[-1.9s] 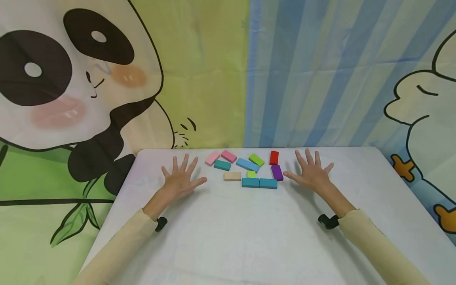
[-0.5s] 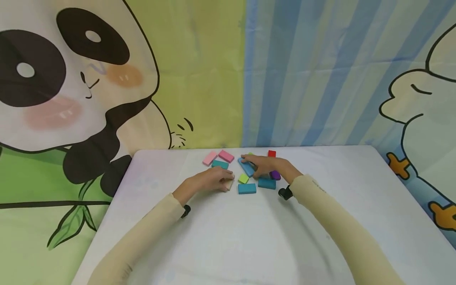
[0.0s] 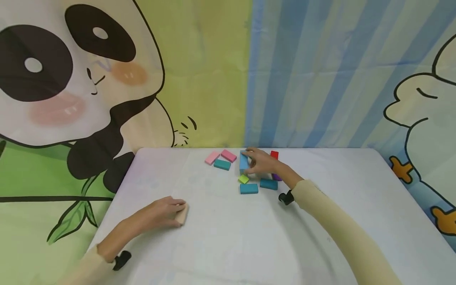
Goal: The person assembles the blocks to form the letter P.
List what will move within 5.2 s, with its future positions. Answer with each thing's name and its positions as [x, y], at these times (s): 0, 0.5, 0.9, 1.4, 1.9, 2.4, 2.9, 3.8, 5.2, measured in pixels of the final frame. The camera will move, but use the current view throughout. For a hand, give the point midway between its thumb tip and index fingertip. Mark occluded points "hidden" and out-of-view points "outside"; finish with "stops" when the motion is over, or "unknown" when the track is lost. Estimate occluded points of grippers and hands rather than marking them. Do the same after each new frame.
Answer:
natural wood block: [182, 214] [161, 223] stops
light blue block: [244, 162] [187, 180] [165, 197] stops
teal green block: [222, 165] [222, 165] [222, 165] [222, 165] [222, 165] [222, 165] [222, 165] [221, 168] [174, 179]
left hand: [182, 216] [158, 226] [156, 229] [156, 228] [157, 228] [158, 226] [159, 223] [161, 217] [161, 215]
right hand: [240, 163] [184, 183] [161, 202] [163, 203] [163, 202] [165, 202] [189, 174] [220, 173] [172, 183]

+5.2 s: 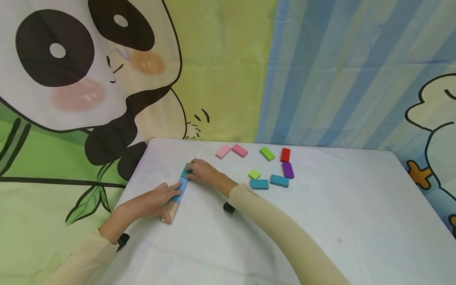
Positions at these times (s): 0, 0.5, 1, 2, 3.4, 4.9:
teal blue block: hidden hidden [261, 190] [213, 172] [192, 157] [192, 157]
light pink block: [223, 151] [223, 151] [223, 151] [223, 151] [223, 151] [203, 144]
right hand: [183, 175] [212, 174] [258, 194] [210, 174] [188, 163] [200, 146]

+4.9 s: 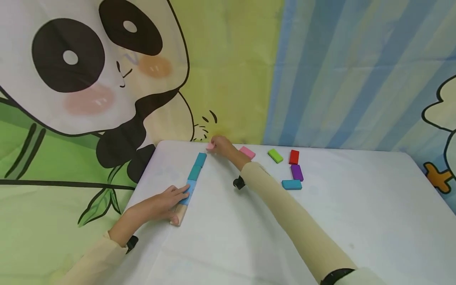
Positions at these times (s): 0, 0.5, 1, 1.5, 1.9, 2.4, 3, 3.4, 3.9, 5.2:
teal blue block: [291, 184] [291, 184] [291, 184] [291, 184] [289, 185] [289, 185] [234, 149] [218, 150] stops
right hand: [208, 148] [199, 148] [200, 151] [235, 180] [284, 192] [289, 190] [231, 152] [215, 151] [213, 150] [286, 166]

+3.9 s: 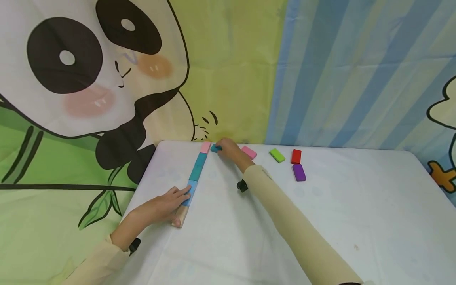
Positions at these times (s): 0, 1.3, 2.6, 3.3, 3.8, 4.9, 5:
purple block: [299, 173] [300, 174] [242, 165] [231, 159] stops
long lime green block: [277, 155] [277, 155] [277, 155] [277, 155] [277, 155] [239, 174] [238, 173]
right hand: [214, 150] [288, 166] [238, 167] [227, 162] [237, 152] [236, 175] [236, 175]

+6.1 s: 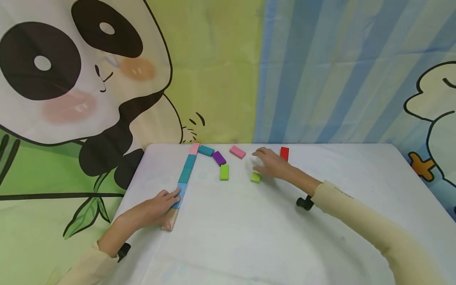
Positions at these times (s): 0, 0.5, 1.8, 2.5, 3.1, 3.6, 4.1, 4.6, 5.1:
red block: [284, 154] [284, 158] [225, 190] [223, 189] stops
darker pink block: [237, 152] [237, 152] [237, 152] [237, 152] [237, 152] [236, 151] [210, 183] [201, 191] [202, 191]
right hand: [252, 162] [284, 164] [228, 192] [227, 190] [227, 180] [236, 151] [209, 182] [199, 194] [238, 179]

